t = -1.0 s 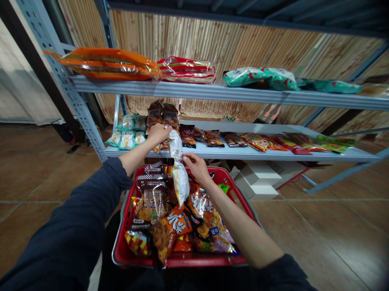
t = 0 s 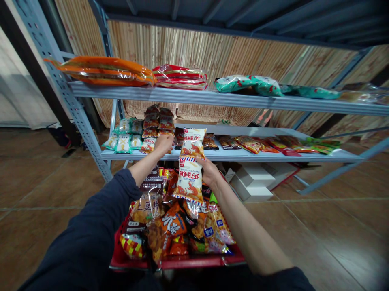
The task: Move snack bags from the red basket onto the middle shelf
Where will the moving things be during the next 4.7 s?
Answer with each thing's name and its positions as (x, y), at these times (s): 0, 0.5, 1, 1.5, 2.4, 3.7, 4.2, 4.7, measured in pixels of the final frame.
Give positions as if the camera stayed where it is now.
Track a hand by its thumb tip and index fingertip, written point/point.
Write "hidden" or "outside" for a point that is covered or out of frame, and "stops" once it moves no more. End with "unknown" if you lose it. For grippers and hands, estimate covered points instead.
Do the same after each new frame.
strip of white and orange shrimp snack bags: (191, 164) (183, 171) (180, 173) (180, 173) (178, 167) (182, 165) stops
left hand: (174, 136)/(176, 142) (170, 144)/(173, 148) (169, 138)/(168, 140) (168, 137)/(168, 138) (173, 161)/(173, 163) (183, 182)/(180, 178) (183, 185)/(180, 178) (182, 185)/(179, 178)
right hand: (194, 159)/(192, 155) (185, 165)/(181, 163) (181, 168)/(177, 166) (181, 168)/(177, 167) (181, 162)/(178, 161) (186, 160)/(183, 159) stops

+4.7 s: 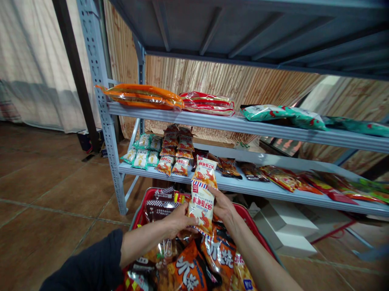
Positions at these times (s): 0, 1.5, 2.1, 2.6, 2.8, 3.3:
strip of white and orange shrimp snack bags: (203, 192) (201, 204) (198, 195) (199, 200) (199, 200) (197, 193)
left hand: (203, 222)/(198, 210) (198, 202)/(197, 201) (195, 190)/(195, 184) (197, 195)/(197, 188) (197, 194)/(196, 186) (194, 185)/(193, 181)
right hand: (206, 187)/(204, 187) (202, 195)/(199, 193) (203, 187)/(200, 183) (203, 191)/(200, 189) (203, 191)/(201, 189) (200, 184)/(199, 183)

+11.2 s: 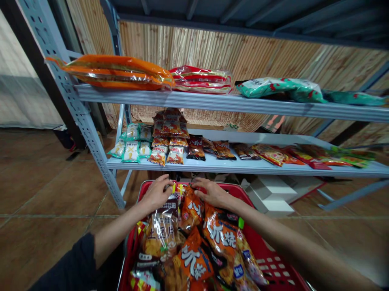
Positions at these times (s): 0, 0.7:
left hand: (170, 188)/(175, 186) (160, 206)/(161, 196)
right hand: (197, 192)/(191, 189) (206, 211)/(199, 209)

